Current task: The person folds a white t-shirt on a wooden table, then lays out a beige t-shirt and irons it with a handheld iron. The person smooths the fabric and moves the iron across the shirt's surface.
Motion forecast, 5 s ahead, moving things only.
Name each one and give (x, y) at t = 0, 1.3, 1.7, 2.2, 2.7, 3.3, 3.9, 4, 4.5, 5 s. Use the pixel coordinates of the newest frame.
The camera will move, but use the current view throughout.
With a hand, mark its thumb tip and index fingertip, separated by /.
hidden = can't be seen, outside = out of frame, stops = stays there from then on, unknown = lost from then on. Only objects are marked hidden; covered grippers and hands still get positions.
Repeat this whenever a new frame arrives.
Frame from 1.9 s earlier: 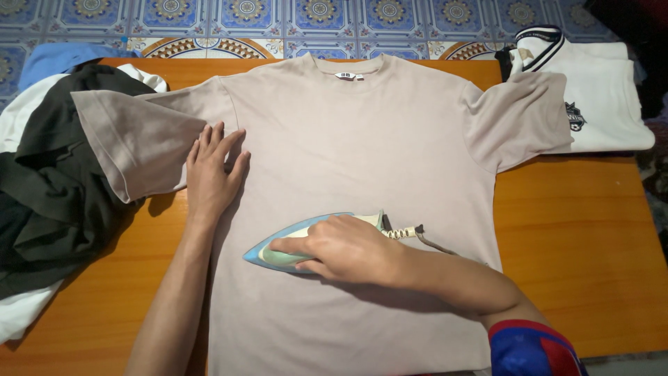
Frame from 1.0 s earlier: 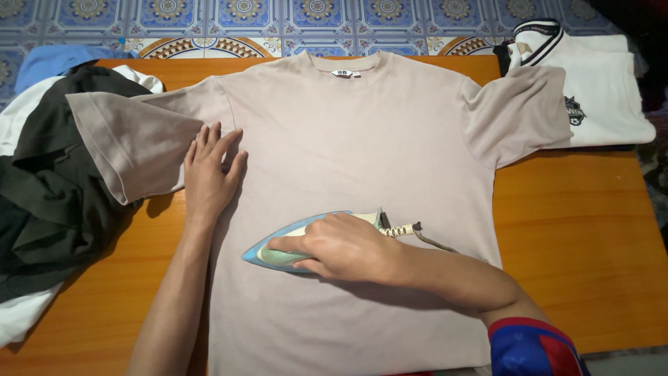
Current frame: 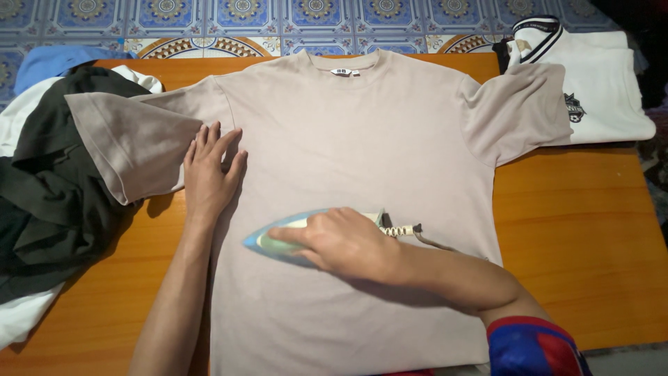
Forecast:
blue and cream clothes iron: (316, 237) (309, 285) (312, 258) (315, 237) (314, 313) (318, 228) (310, 300) (311, 298) (318, 228) (311, 252)
left hand: (245, 154)/(239, 131) (241, 153)/(238, 132) (241, 152)/(238, 132) (257, 161)/(238, 130) (251, 158)/(239, 132) stops
right hand: (299, 253)/(273, 235) (294, 313)/(259, 304) (304, 272)/(259, 262) (297, 257)/(276, 238) (312, 338)/(265, 345) (299, 238)/(278, 215) (302, 327)/(260, 329) (310, 322)/(259, 329) (302, 238)/(279, 216) (291, 278)/(268, 260)

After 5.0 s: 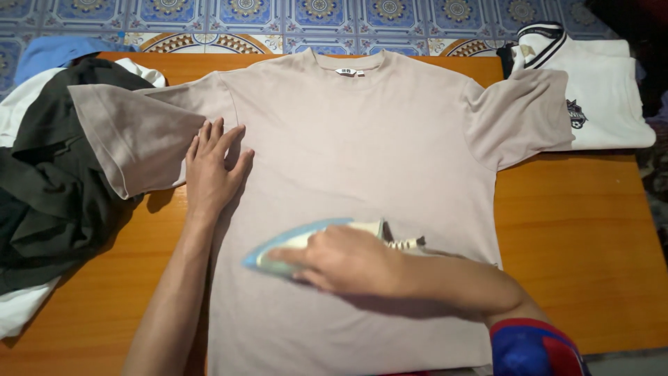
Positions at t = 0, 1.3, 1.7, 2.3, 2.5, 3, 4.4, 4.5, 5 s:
blue and cream clothes iron: (316, 250) (396, 141) (391, 151) (423, 139) (434, 134) (362, 191) (356, 202) (349, 220) (344, 235)
left hand: (252, 154)/(242, 128) (253, 154)/(242, 126) (254, 154)/(244, 126) (283, 111)/(266, 79) (283, 110)/(264, 79) (282, 115)/(274, 88) (274, 128)/(268, 104) stops
right hand: (297, 276)/(273, 257) (390, 121)/(383, 88) (382, 132)/(373, 103) (418, 120)/(416, 92) (429, 113)/(427, 86) (356, 192)/(337, 168) (352, 204)/(336, 181) (336, 230)/(320, 209) (328, 245)/(310, 226)

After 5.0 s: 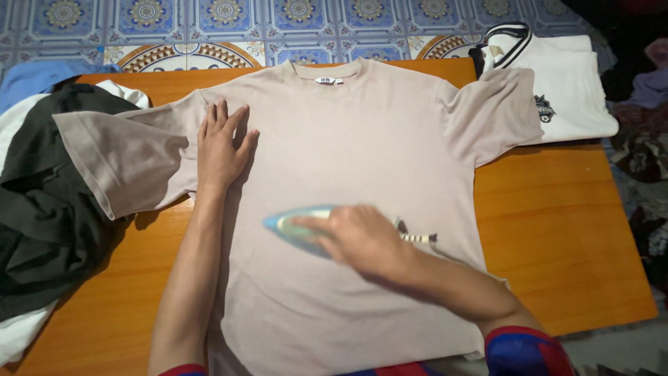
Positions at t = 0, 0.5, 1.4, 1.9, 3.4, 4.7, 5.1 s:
blue and cream clothes iron: (330, 230) (359, 182) (325, 244) (347, 195) (336, 218) (349, 195) (320, 262)
right hand: (314, 241)/(296, 224) (354, 174)/(340, 151) (310, 260)/(284, 241) (341, 196)/(323, 172) (327, 227)/(303, 207) (347, 194)/(328, 167) (306, 289)/(273, 275)

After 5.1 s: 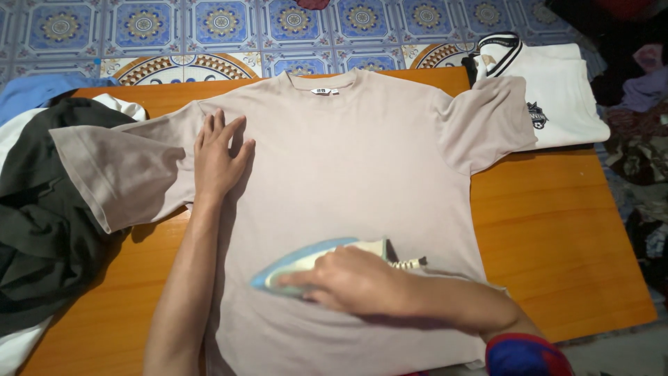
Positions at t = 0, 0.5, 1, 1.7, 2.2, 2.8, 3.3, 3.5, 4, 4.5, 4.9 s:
blue and cream clothes iron: (322, 267) (331, 230) (344, 206) (322, 259) (345, 198) (321, 260) (332, 227) (341, 204) (338, 220) (322, 258) (347, 201)
right hand: (309, 295)/(276, 281) (318, 241)/(296, 222) (334, 202)/(316, 178) (304, 282)/(276, 258) (342, 191)/(325, 168) (305, 289)/(275, 268) (317, 234)/(297, 214) (334, 199)/(316, 175) (323, 227)/(304, 207) (306, 281)/(278, 258) (343, 195)/(325, 170)

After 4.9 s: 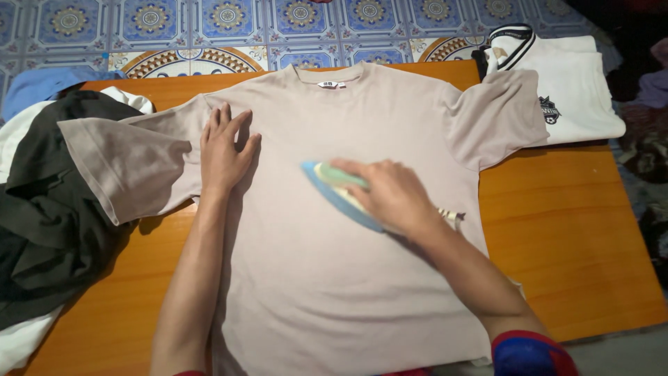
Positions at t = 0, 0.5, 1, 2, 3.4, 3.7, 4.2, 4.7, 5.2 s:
blue and cream clothes iron: (355, 195) (411, 155) (398, 158) (402, 188) (368, 309) (358, 261) (344, 351) (322, 286) (305, 341)
left hand: (258, 136)/(249, 112) (261, 137)/(250, 113) (260, 137)/(249, 112) (267, 147)/(263, 124) (224, 259)/(231, 248) (267, 189)/(267, 167) (258, 184)/(260, 173) (249, 197)/(246, 177) (248, 200)/(242, 177)
right hand: (351, 190)/(334, 164) (406, 133)/(401, 106) (393, 138)/(390, 112) (397, 175)/(387, 149) (359, 334)/(334, 312) (355, 262)/(333, 234) outside (316, 298)/(294, 271) outside/(263, 368)

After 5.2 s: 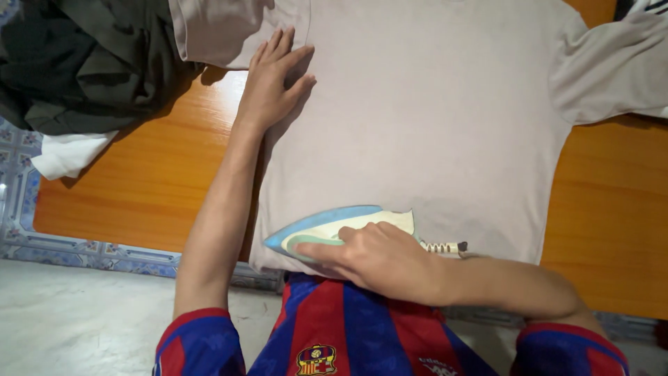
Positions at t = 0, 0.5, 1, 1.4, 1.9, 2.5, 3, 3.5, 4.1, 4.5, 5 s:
blue and cream clothes iron: (343, 236) (362, 187) (353, 181) (330, 238) (341, 147) (336, 215) (340, 259) (391, 153) (407, 240) (444, 186) (434, 267)
left hand: (312, 77)/(313, 46) (287, 178)/(276, 168) (240, 258)/(244, 206) (229, 123)/(225, 101) (307, 50)/(308, 31) (314, 57)/(315, 36) (310, 54)/(313, 37) (307, 51)/(311, 38) (305, 47)/(308, 37) (327, 36)/(325, 7) (328, 33)/(330, 6)
right hand: (321, 266)/(296, 246) (355, 198)/(336, 165) (345, 185)/(325, 155) (316, 259)/(285, 238) (330, 146)/(307, 120) (314, 239)/(285, 213) (339, 283)/(287, 273) (385, 152)/(373, 115) (416, 266)/(367, 241) (439, 198)/(425, 163) (421, 295)/(394, 268)

